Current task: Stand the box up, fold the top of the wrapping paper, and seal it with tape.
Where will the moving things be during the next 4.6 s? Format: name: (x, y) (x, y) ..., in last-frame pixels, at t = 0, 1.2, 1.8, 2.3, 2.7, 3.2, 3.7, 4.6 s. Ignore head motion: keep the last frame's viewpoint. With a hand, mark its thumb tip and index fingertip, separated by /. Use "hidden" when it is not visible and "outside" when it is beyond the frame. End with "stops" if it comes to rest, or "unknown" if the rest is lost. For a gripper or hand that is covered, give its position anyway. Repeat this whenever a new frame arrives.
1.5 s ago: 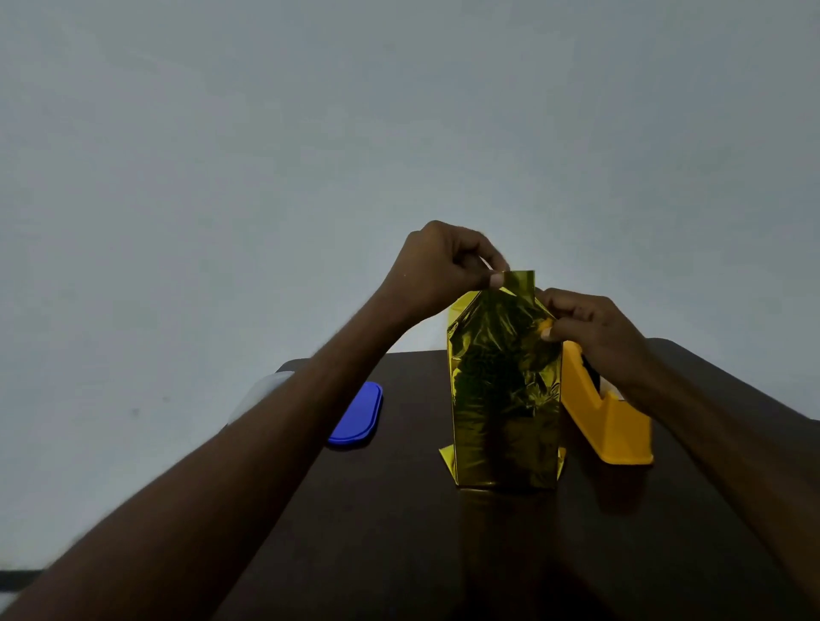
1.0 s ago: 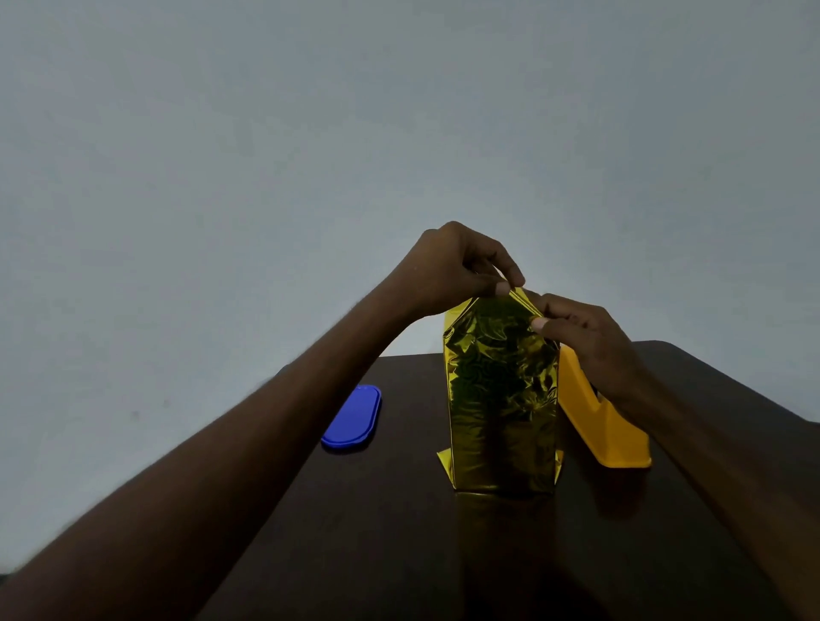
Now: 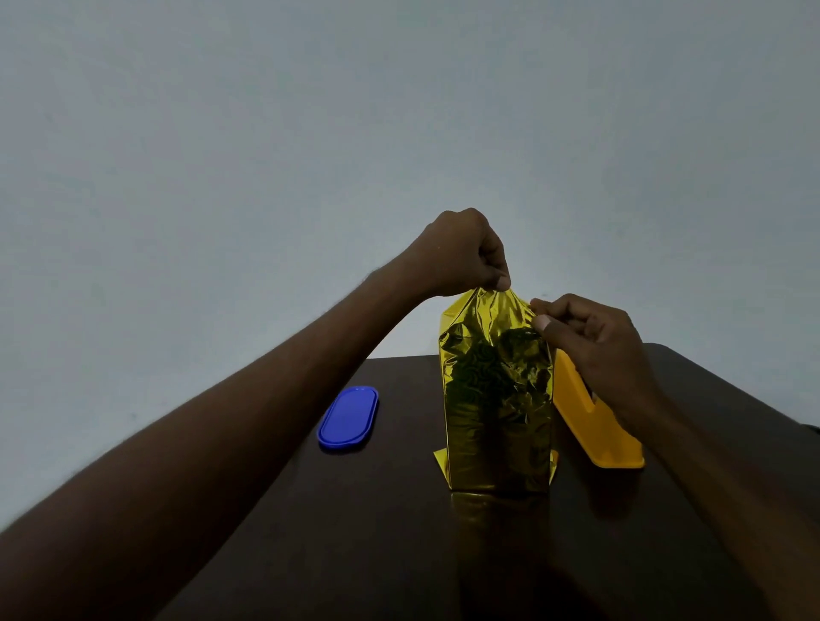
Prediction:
left hand: (506, 282)/(500, 276) (498, 298)/(493, 296) (486, 285)/(460, 304) (483, 300)/(456, 310) (482, 301)/(453, 312) (479, 306)/(453, 312) (478, 313)/(448, 318) (522, 350)/(501, 317)
right hand: (538, 322)/(533, 327) (528, 315)/(517, 308) (529, 314)/(513, 311) (531, 315)/(513, 311) (530, 313)/(513, 311) (531, 315)/(515, 311) stops

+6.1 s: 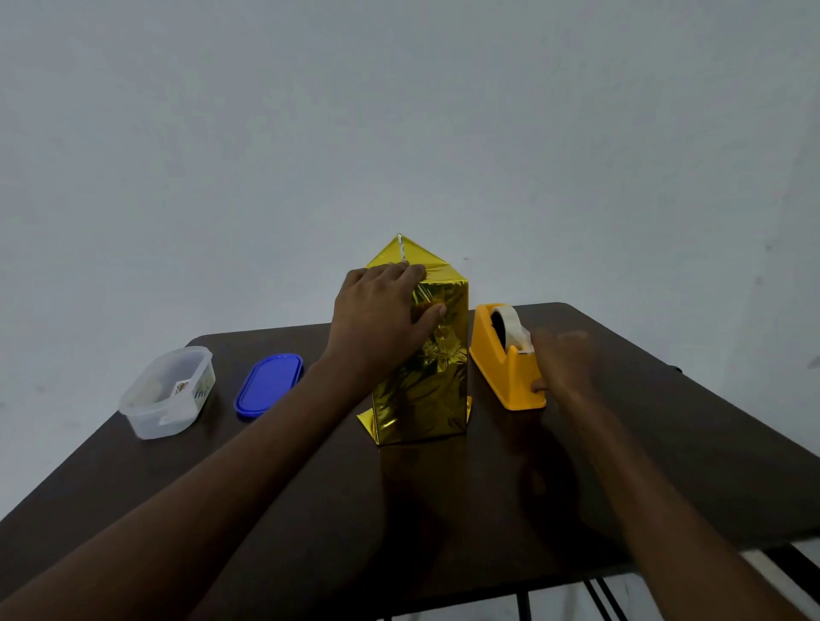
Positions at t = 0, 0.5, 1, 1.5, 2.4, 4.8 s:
piece of clear tape: hidden (530, 361) (530, 376) (448, 245) (426, 273) hidden
right hand: (534, 330)/(532, 354) (533, 368)/(534, 375) (526, 382)/(523, 391) (450, 243)/(461, 254) (422, 269)/(471, 268) (535, 349)/(532, 360)

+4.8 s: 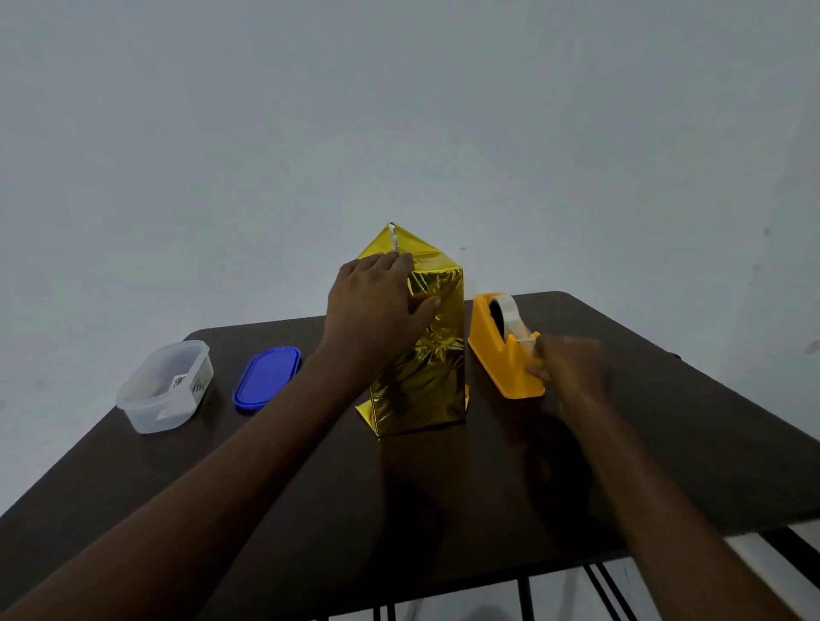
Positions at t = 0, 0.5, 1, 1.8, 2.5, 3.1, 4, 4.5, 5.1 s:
piece of clear tape: hidden (529, 352) (523, 291) (386, 243) (386, 263) hidden hidden hidden hidden
left hand: (436, 293)/(406, 252) (435, 297)/(404, 257) (433, 296)/(405, 259) (443, 296)/(405, 247) (442, 295)/(406, 247) (450, 305)/(413, 247) (446, 305)/(410, 250) (449, 306)/(414, 249) (439, 273)/(401, 232)
right hand: (534, 337)/(531, 348) (530, 359)/(527, 365) (531, 286)/(525, 292) (371, 244)/(377, 236) (376, 273)/(372, 245) (372, 267)/(372, 257) (376, 262)/(379, 269) (387, 265)/(390, 250) (425, 221)/(421, 225)

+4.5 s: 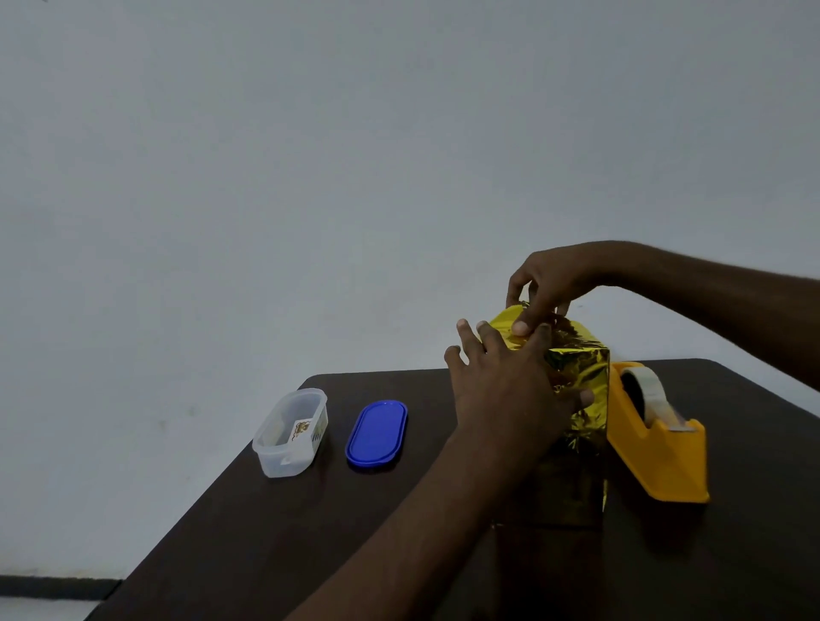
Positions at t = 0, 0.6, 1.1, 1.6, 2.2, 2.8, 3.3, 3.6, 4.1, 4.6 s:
box wrapped in gold foil paper: (553, 428) (550, 427) (541, 427) (528, 433) (537, 436) (528, 432) (529, 430) stops
left hand: (589, 388)/(545, 320) (580, 352)/(531, 303) (508, 330)/(481, 319) (478, 316)/(466, 283) (476, 299)/(484, 290) (526, 302)/(519, 294) (523, 300)/(522, 306) (526, 304)/(514, 312) (511, 321)/(487, 338) (497, 308)/(475, 331)
right hand: (512, 336)/(511, 316) (557, 291)/(553, 295) (553, 336)/(525, 331) (507, 369)/(529, 338) (529, 368)/(525, 328) (564, 361)/(536, 336) (558, 333)/(545, 339) (554, 322)/(551, 336) (554, 319)/(549, 333) (559, 317)/(556, 333)

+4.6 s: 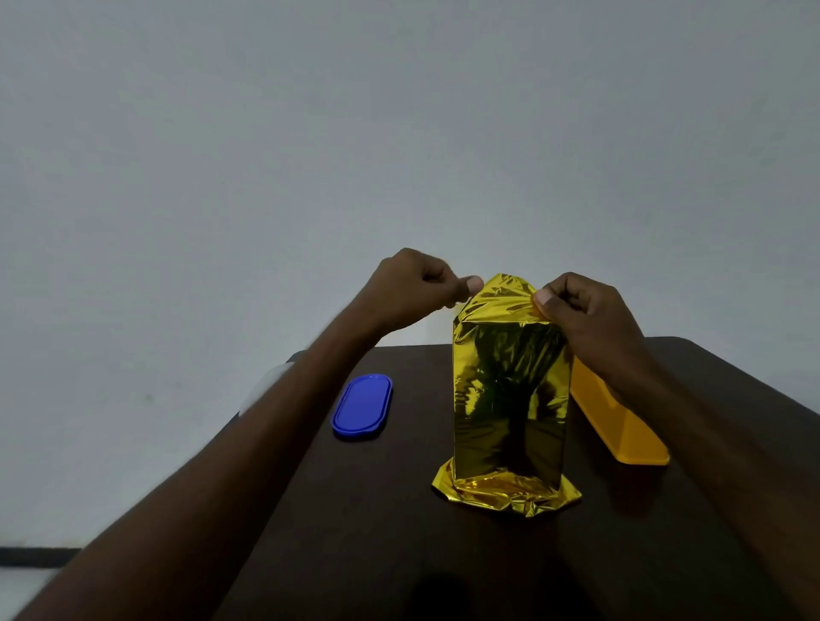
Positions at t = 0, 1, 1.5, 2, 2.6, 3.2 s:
box wrapped in gold foil paper: (510, 396) (505, 397) (511, 398) (497, 394) (490, 405) (489, 405)
left hand: (478, 281)/(457, 303) (483, 258)/(473, 298) (486, 293)/(481, 300) (477, 290)/(473, 296) (454, 306)/(467, 301) (453, 304)/(476, 304)
right hand: (538, 291)/(534, 306) (527, 291)/(523, 307) (538, 293)/(536, 305) (528, 291)/(527, 303) (518, 304)/(508, 302) (537, 288)/(516, 287)

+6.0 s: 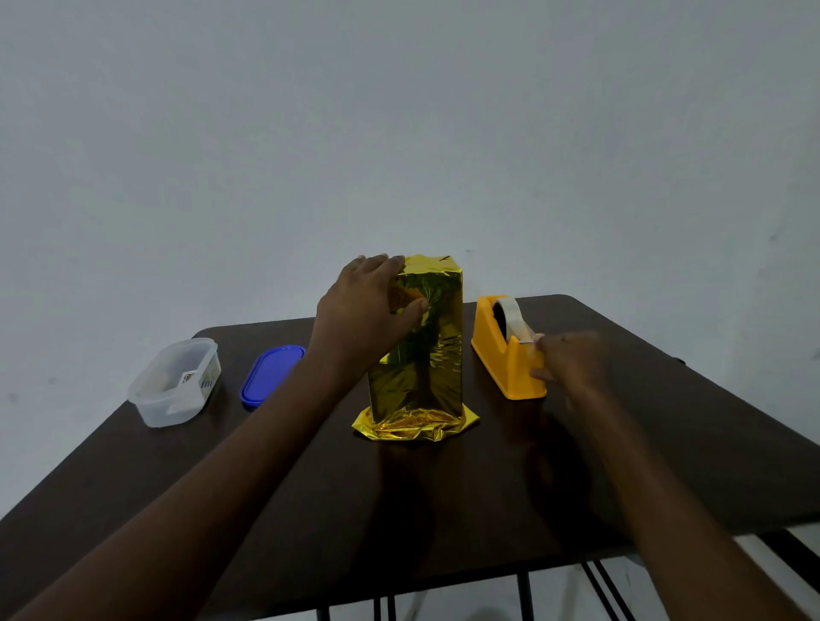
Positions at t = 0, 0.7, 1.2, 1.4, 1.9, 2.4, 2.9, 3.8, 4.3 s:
piece of clear tape: hidden (533, 352) (533, 351) (533, 354) (513, 307) (408, 248) (408, 255) (418, 265) hidden
left hand: (424, 298)/(400, 253) (423, 299)/(400, 254) (422, 298)/(399, 254) (422, 298)/(399, 254) (421, 297)/(398, 252) (421, 299)/(398, 252) (421, 296)/(383, 244) (422, 297)/(386, 249) (386, 231)/(371, 268)
right hand: (537, 335)/(534, 345) (537, 356)/(537, 364) (536, 357)/(535, 366) (535, 361)/(534, 368) (516, 309)/(511, 321) (403, 241)/(412, 248) (400, 246)/(409, 251) (412, 255)/(443, 257) (411, 251)/(420, 269)

